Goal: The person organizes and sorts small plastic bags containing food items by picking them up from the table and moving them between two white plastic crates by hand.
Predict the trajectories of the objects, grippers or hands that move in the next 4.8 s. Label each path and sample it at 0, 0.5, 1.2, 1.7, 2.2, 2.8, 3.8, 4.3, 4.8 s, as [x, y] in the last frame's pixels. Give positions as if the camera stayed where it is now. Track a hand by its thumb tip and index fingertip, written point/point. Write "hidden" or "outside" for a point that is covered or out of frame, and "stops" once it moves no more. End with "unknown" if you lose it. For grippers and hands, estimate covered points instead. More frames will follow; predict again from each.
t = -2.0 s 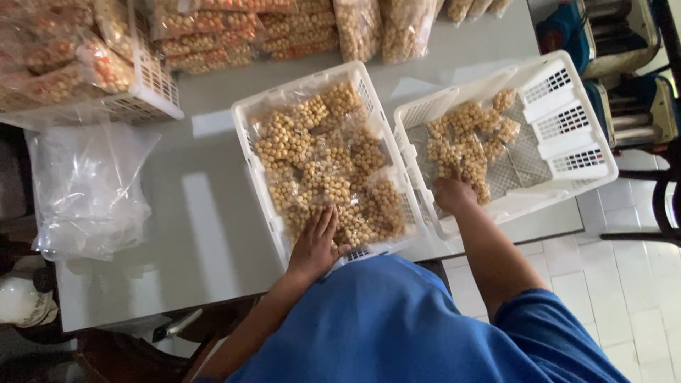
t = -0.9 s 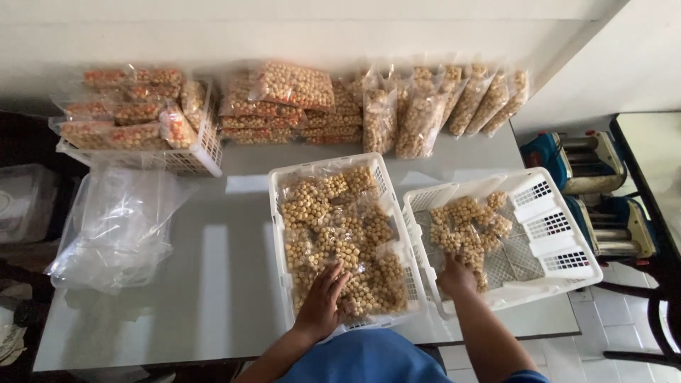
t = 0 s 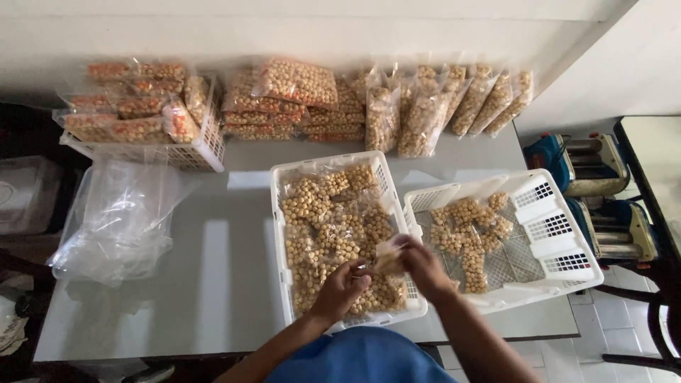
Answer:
small clear bag of round snacks: [389, 256] [359, 272] [351, 264] [354, 263] [354, 259] [356, 262] [340, 240] stops
small clear bag of round snacks: [446, 284] [446, 284] [446, 284] [446, 284] [446, 284] [446, 284] [439, 287] [446, 251] [377, 244]
left hand: [367, 279]/[369, 268] [363, 279]/[357, 271] [358, 279]/[354, 278] [363, 275]/[353, 274] [363, 273]/[355, 270] [369, 276]/[357, 293] [385, 292]/[382, 265] [359, 289]/[355, 257] [381, 262]/[377, 258]
right hand: [402, 249]/[391, 247] [366, 269]/[373, 270] [365, 271]/[375, 277] [360, 276]/[367, 264] [363, 277]/[368, 267] [366, 274]/[373, 272] [438, 291]/[445, 274] [440, 255]/[448, 258] [377, 253]/[381, 254]

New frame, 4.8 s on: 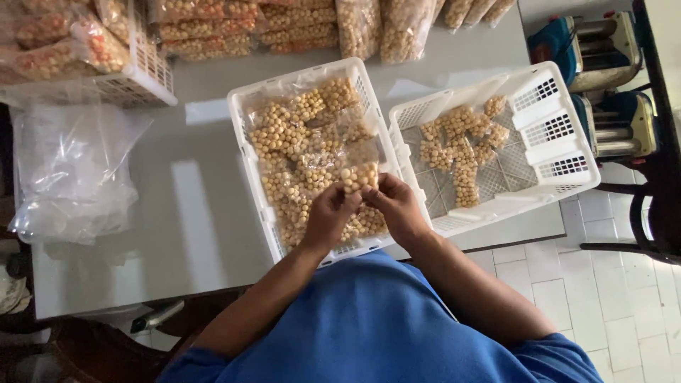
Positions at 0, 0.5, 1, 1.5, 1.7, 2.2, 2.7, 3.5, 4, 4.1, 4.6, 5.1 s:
small clear bag of round snacks: [360, 176] [336, 186] [331, 191] [327, 193] [325, 187] [328, 186] [328, 189] [327, 201] [328, 219] [330, 216] [349, 223] hidden
left hand: [365, 195]/[361, 191] [344, 202]/[336, 197] [340, 210]/[333, 192] [336, 211]/[328, 192] [337, 206]/[329, 198] [328, 200]/[321, 213] [331, 200]/[325, 210] [334, 214]/[325, 205] [336, 230]/[328, 219] [341, 225]/[335, 223] [345, 207]/[332, 194] [357, 209]/[342, 178]
right hand: [361, 184]/[365, 185] [339, 198]/[346, 196] [335, 199]/[343, 193] [340, 200]/[347, 197] [330, 205]/[341, 198] [336, 200]/[344, 197] [334, 200]/[345, 203] [332, 214]/[346, 214] [336, 233]/[343, 228] [340, 229]/[345, 225] [397, 200]/[393, 188] [437, 181]/[431, 156]

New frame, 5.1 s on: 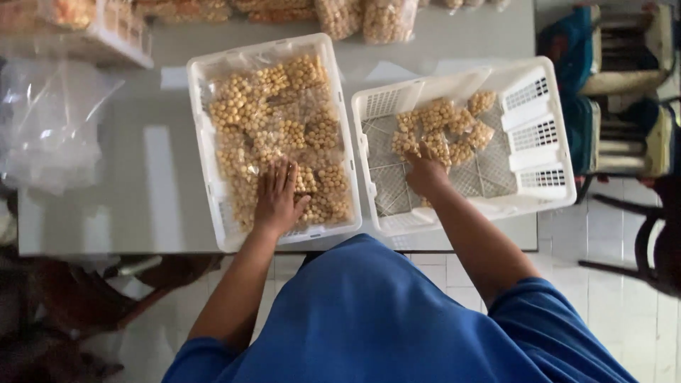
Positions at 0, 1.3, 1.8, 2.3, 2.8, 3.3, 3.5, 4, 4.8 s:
small clear bag of round snacks: [412, 149] [331, 175] [316, 190] [306, 183] [262, 175] [255, 157] [257, 153] hidden hidden
left hand: [309, 196]/[296, 162] [342, 190]/[338, 194] [314, 196]/[316, 209] [294, 194]/[295, 197] [250, 187]/[251, 184] [206, 143]/[194, 125] [248, 161]/[242, 135] [268, 179]/[263, 147] [270, 182]/[265, 149]
right hand: [407, 176]/[406, 150] [339, 187]/[336, 186] [324, 199]/[327, 197] [312, 188]/[321, 188] [269, 187]/[280, 182] [253, 160]/[261, 148] [283, 154]/[281, 145] [392, 138]/[400, 128] [395, 148]/[408, 146]

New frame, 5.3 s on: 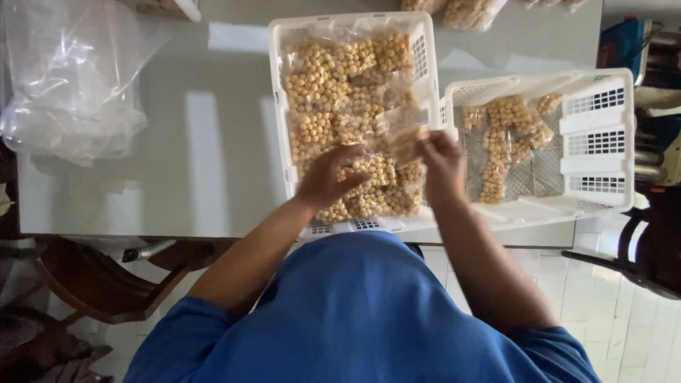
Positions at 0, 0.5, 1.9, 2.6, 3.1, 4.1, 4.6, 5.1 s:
small clear bag of round snacks: [402, 138] [359, 139] [335, 208] hidden hidden hidden hidden hidden
small clear bag of round snacks: [495, 173] [495, 173] [495, 173] [494, 168] [482, 152] [338, 178] [342, 161] [345, 160]
left hand: [371, 180]/[365, 149] [366, 175]/[365, 160] [341, 220]/[343, 206] [352, 203]/[356, 192] [366, 207]/[373, 195] [339, 190]/[335, 195] [341, 175]/[337, 181] [343, 189]/[336, 191]
right hand: [413, 136]/[416, 140] [360, 161]/[367, 156] [377, 194]/[375, 183] [487, 175]/[503, 169] [480, 149]/[490, 146] [343, 188]/[349, 191] [352, 177]/[355, 177] [349, 177]/[354, 169]

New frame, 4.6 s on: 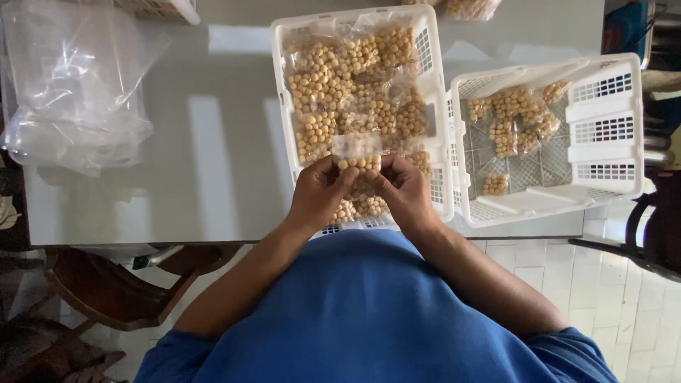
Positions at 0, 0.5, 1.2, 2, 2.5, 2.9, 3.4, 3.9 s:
small clear bag of round snacks: [358, 156] [361, 156] [372, 163] [388, 181] [380, 181] [356, 181] [376, 162] [359, 123]
left hand: [357, 170]/[352, 177] [360, 184]/[352, 186] [373, 189]/[364, 192] [392, 194]/[380, 198] [379, 190]/[367, 203] [359, 187]/[353, 194] [368, 189]/[367, 168] [357, 133]/[340, 93]
right hand: [367, 171]/[370, 172] [366, 172]/[369, 164] [379, 182]/[380, 177] [388, 190]/[393, 192] [382, 192]/[384, 197] [364, 192]/[373, 194] [379, 170]/[381, 163] [442, 153]/[441, 142]

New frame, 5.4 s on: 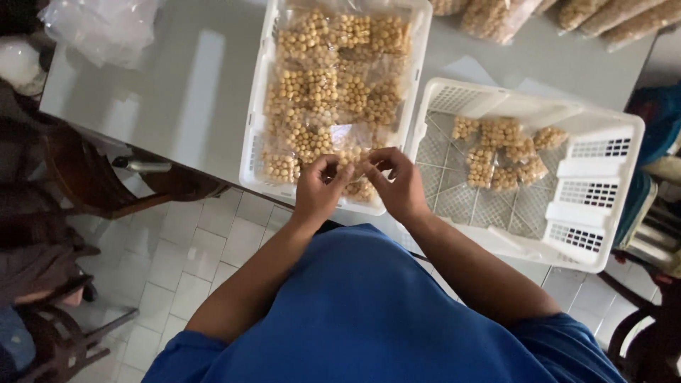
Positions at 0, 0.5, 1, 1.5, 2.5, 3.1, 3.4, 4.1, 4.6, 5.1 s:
small clear bag of round snacks: [352, 155] [360, 173] [364, 184] stops
small clear bag of round snacks: [480, 176] [480, 176] [477, 162] [468, 188] [341, 146] [295, 131] [293, 123] [294, 122] hidden hidden
small clear bag of round snacks: [480, 157] [480, 157] [480, 157] [480, 157] [480, 157] [480, 157] [480, 157] [477, 158] [472, 170] [456, 169]
left hand: [354, 167]/[349, 169] [353, 174]/[345, 153] [354, 183]/[356, 175] [350, 177]/[353, 169] [324, 156]/[322, 157] [272, 137]/[272, 125] [276, 134]/[268, 107] [312, 160]/[304, 119] [317, 161]/[308, 120] [298, 167]/[302, 134]
right hand: [363, 166]/[373, 156] [362, 175]/[361, 170] [467, 167]/[476, 155] [463, 191]/[484, 177] [337, 160]/[356, 153] [293, 139]/[305, 135] [297, 133]/[314, 122] [457, 164]/[473, 155] [458, 170]/[487, 161] [451, 163]/[457, 169]

